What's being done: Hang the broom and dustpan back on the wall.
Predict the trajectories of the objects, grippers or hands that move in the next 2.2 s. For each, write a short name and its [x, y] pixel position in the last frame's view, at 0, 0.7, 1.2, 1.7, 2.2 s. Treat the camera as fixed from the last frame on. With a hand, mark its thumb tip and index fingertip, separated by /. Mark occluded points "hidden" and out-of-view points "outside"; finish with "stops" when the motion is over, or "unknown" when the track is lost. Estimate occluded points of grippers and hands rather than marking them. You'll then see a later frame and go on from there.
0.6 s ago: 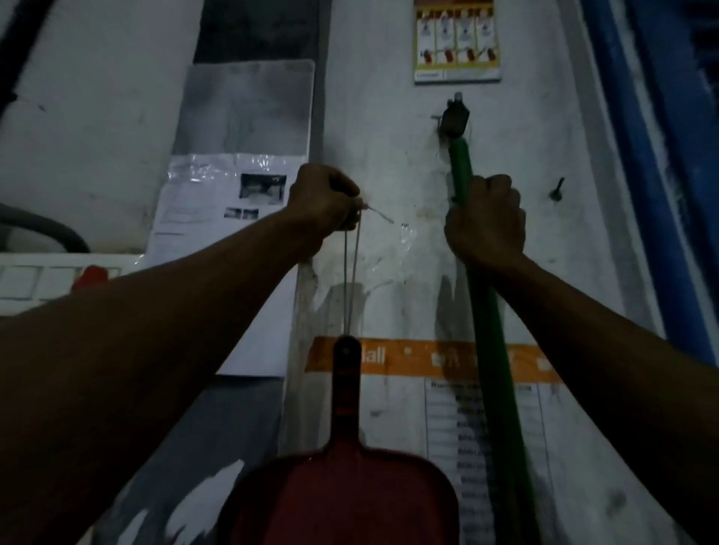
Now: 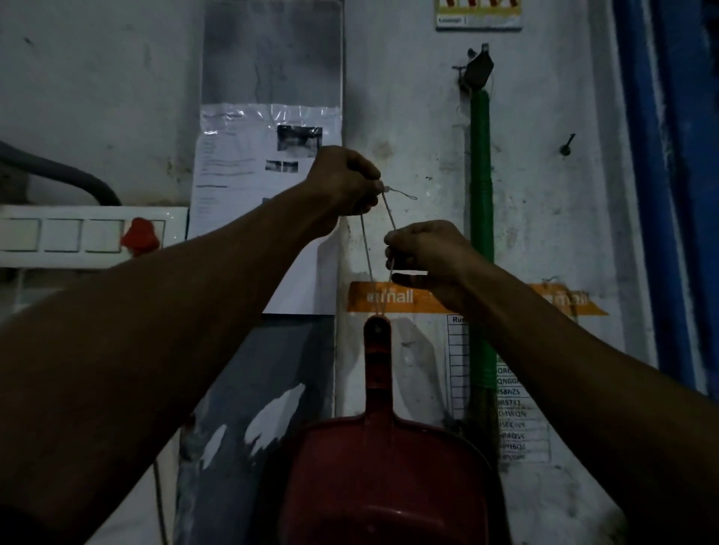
red dustpan with string loop: [382, 472] [506, 391] [527, 289] [480, 247] [519, 288]
left hand: [378, 187]/[378, 177] [387, 175]/[399, 174] [447, 94]/[450, 82] [449, 75]/[452, 42] [468, 116]/[461, 90]
right hand: [388, 238]/[384, 242] [469, 146]/[480, 156] [522, 68]/[529, 85] [516, 29]/[531, 21] [496, 114]/[501, 120]

